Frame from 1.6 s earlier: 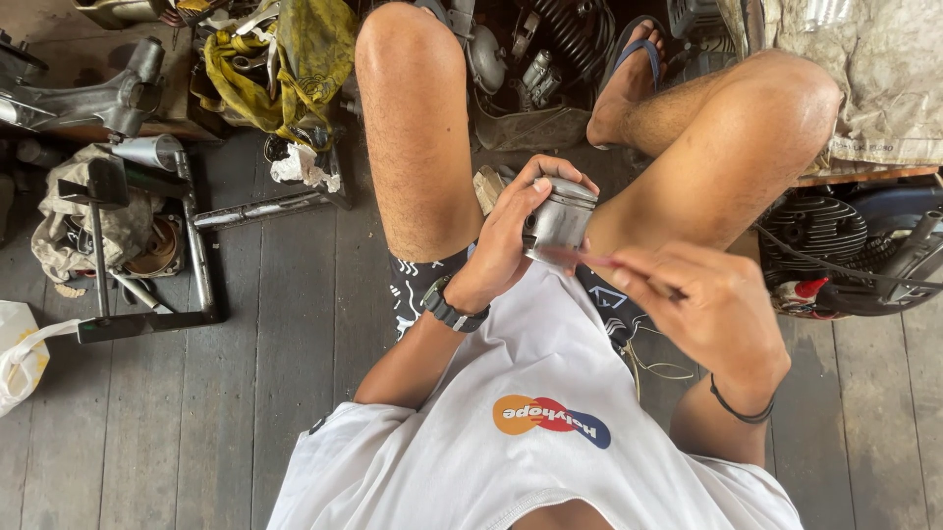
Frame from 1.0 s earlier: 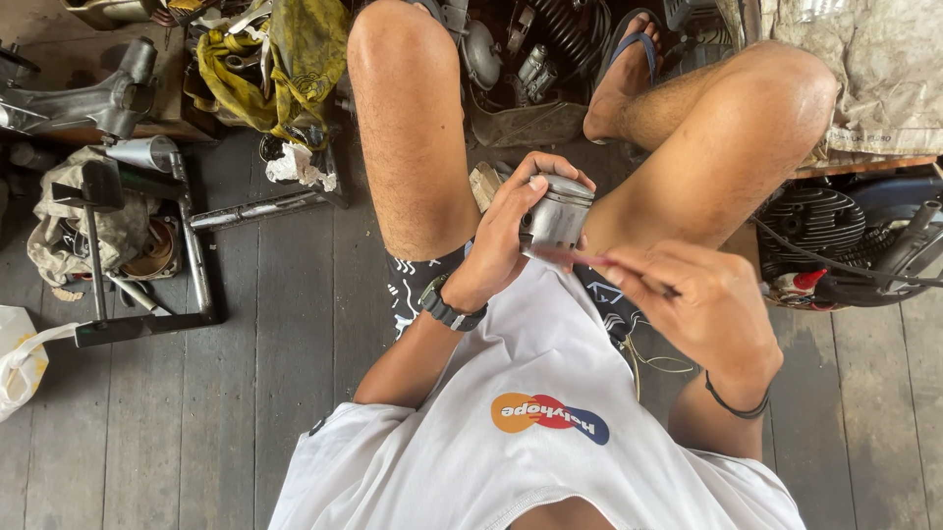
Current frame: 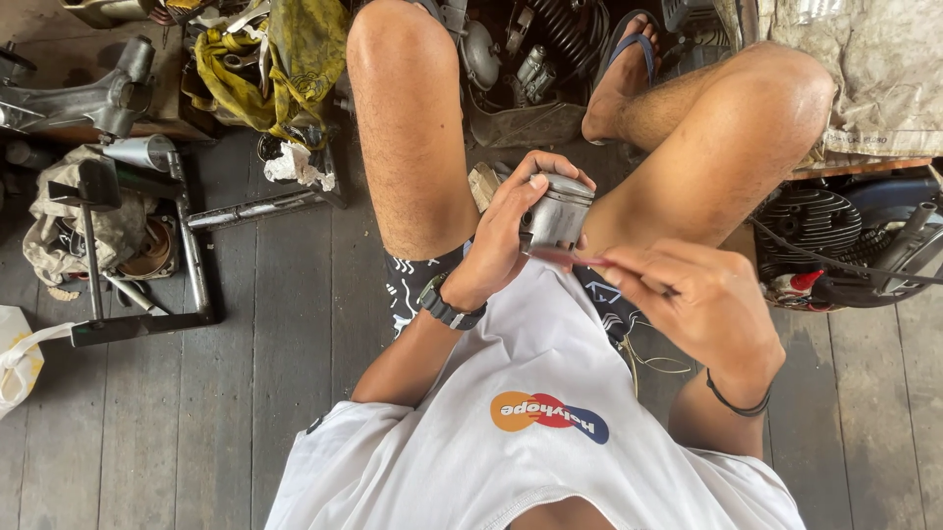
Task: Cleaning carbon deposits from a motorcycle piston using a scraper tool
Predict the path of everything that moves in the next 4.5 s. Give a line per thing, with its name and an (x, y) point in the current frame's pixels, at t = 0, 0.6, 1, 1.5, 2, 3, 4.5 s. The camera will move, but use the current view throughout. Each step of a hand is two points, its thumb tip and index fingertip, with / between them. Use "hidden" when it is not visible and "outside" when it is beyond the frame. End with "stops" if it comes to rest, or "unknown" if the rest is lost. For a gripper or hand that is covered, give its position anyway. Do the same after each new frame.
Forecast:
red-handled toothbrush: (601, 262) (607, 258) (624, 243) (634, 234) (631, 238) (612, 251) (603, 255)
right hand: (619, 269)/(612, 249) (621, 266)/(616, 245) (624, 263)/(623, 241) (631, 257)/(628, 234) (634, 254)/(629, 235) (625, 259)/(621, 237) (616, 262)/(611, 239)

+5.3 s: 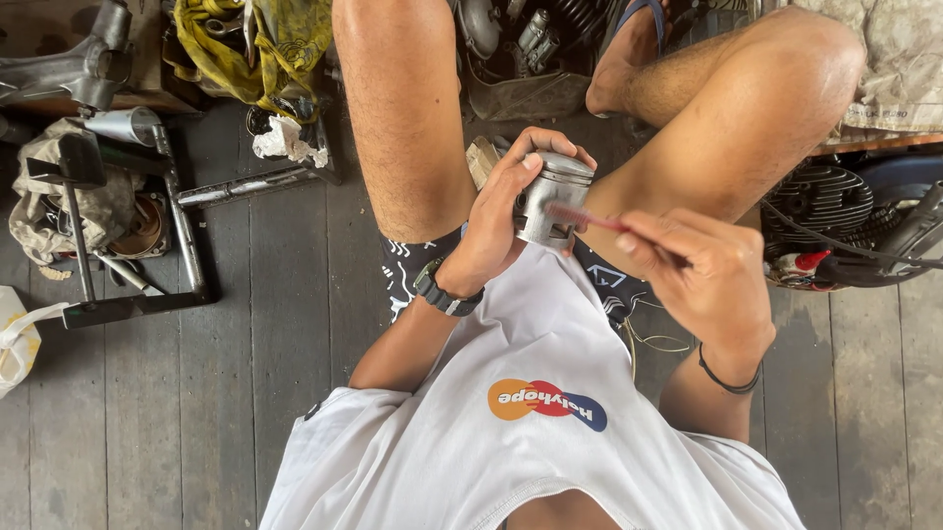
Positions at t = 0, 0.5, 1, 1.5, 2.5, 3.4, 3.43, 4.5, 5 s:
red-handled toothbrush: (619, 225) (624, 219) (630, 219) (625, 223) (625, 223) (603, 256) stops
right hand: (623, 238)/(623, 217) (624, 232)/(624, 214) (633, 236)/(631, 215) (634, 239)/(629, 216) (637, 236)/(633, 215) (622, 257)/(616, 238) (616, 263)/(611, 245) (625, 254)/(619, 232) (624, 253)/(617, 231)

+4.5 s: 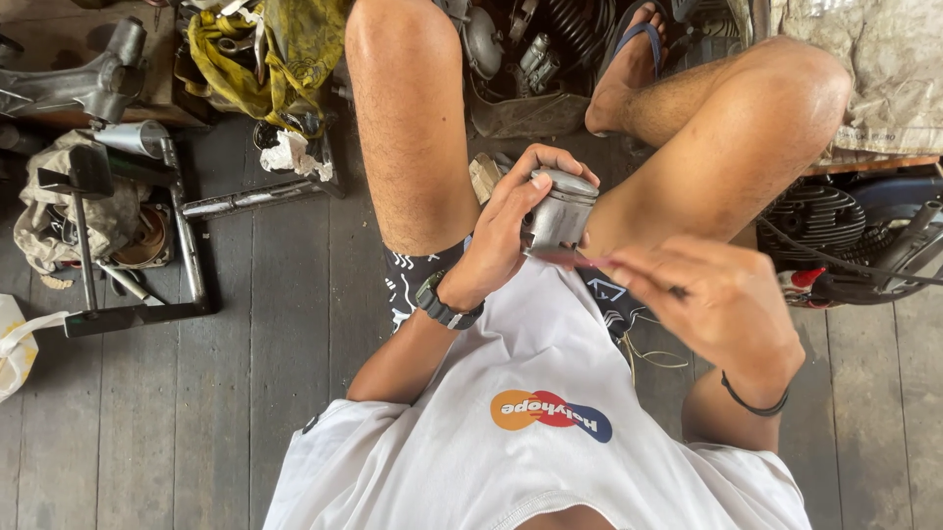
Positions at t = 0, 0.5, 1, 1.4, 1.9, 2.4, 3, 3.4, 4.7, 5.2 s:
silver metal piston: (560, 213) (561, 212) (560, 215) (561, 214) (558, 212) (561, 207) (565, 200) (558, 197) (564, 193) (579, 195)
red-handled toothbrush: (607, 264) (605, 264) (614, 247) (605, 267) (605, 265) (658, 219) (663, 208) (670, 200) (666, 210) (628, 210)
left hand: (544, 177)/(573, 170) (546, 177)/(572, 168) (545, 179)/(572, 170) (548, 178)/(576, 171) (538, 177)/(571, 171) (585, 242)/(578, 171) (597, 233)/(583, 164) (592, 226)/(575, 157) (600, 215)/(581, 148) (605, 219)/(590, 149)
right hand: (627, 267)/(621, 246) (625, 266)/(619, 245) (631, 253)/(622, 230) (626, 265)/(617, 244) (622, 263)/(615, 243) (656, 224)/(658, 202) (663, 209)/(666, 189) (661, 198)/(671, 180) (667, 202)/(673, 187) (641, 203)/(644, 188)

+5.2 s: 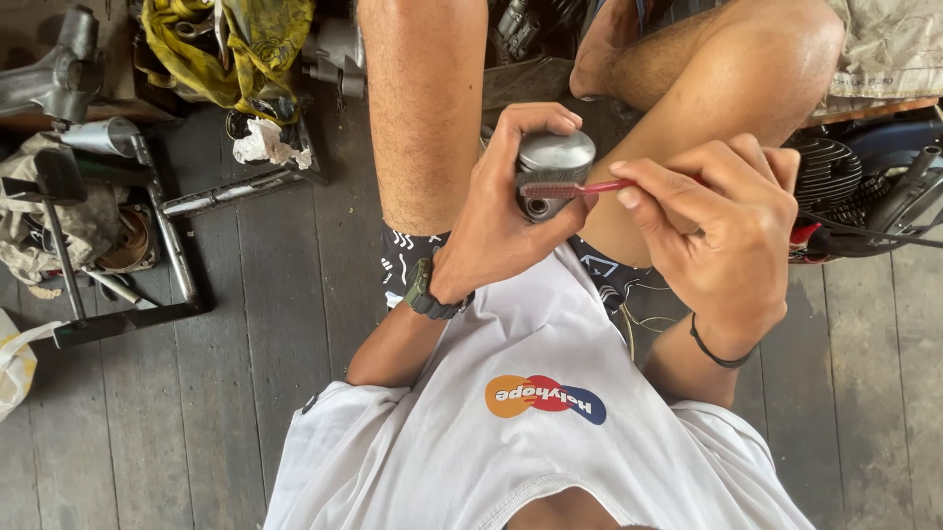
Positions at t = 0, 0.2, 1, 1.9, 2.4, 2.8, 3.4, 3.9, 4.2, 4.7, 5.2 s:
silver metal piston: (554, 174) (533, 173) (518, 186) (529, 187) (523, 181) (532, 176) (534, 148) (529, 158) (526, 168) (536, 165) (537, 172)
red-handled toothbrush: (607, 185) (648, 168) (642, 156) (607, 172) (647, 169) (619, 136) (643, 151) (650, 133) (622, 126) (602, 151) (640, 125)
left hand: (583, 196)/(561, 123) (575, 202)/(551, 125) (553, 212)/(531, 128) (564, 219)/(546, 129) (535, 210)/(536, 109) (543, 206)/(544, 97) (523, 137)/(538, 107) (559, 192)/(554, 105) (560, 207)/(556, 125) (569, 214)/(559, 125) (563, 216)/(541, 148)
right hand: (621, 177)/(622, 161) (644, 167)/(649, 147) (627, 159)/(627, 140) (608, 170)/(604, 152) (613, 183)/(616, 153) (546, 216)/(568, 146) (562, 185)/(584, 132) (681, 87)/(648, 137) (640, 81)/(659, 110) (622, 90)/(646, 117) (666, 67)/(687, 100)

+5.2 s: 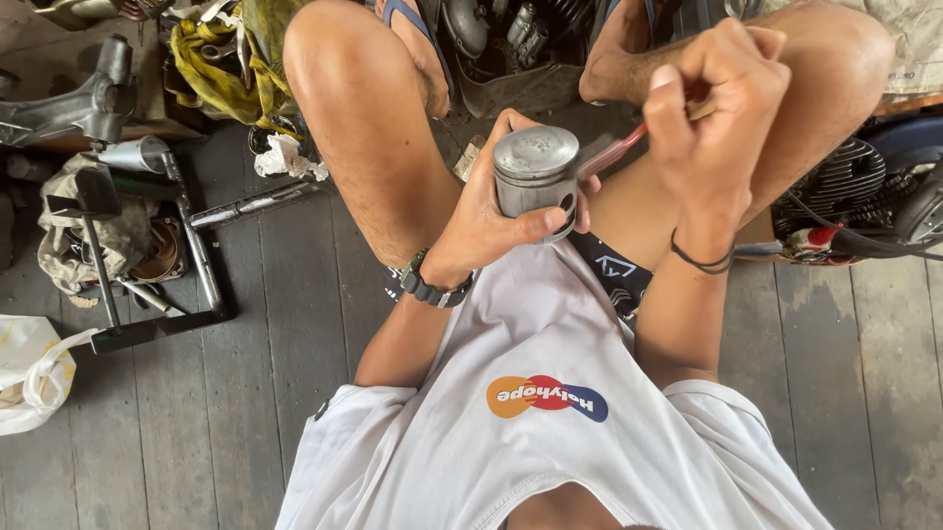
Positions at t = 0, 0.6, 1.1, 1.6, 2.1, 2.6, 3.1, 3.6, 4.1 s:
silver metal piston: (536, 180) (547, 184) (550, 195) (560, 191) (558, 148) (545, 119) (539, 124) stops
red-handled toothbrush: (639, 132) (611, 175) (650, 173) (636, 192) (691, 113) (640, 93) (653, 88) (627, 99) (664, 74)
left hand: (562, 223)/(541, 157) (571, 229)/(563, 153) (579, 246)/(578, 159) (593, 245)/(587, 164) (598, 182)/(594, 113) (591, 148)/(580, 83) (580, 151)/(565, 86) stops
right hand: (663, 75)/(685, 107) (639, 104)/(665, 138) (676, 117)/(706, 151) (665, 123)/(699, 165) (724, 47)/(752, 87) (677, 18)/(712, 60) (677, 19)/(713, 64) (663, 24)/(704, 69) (698, 3)/(731, 53)

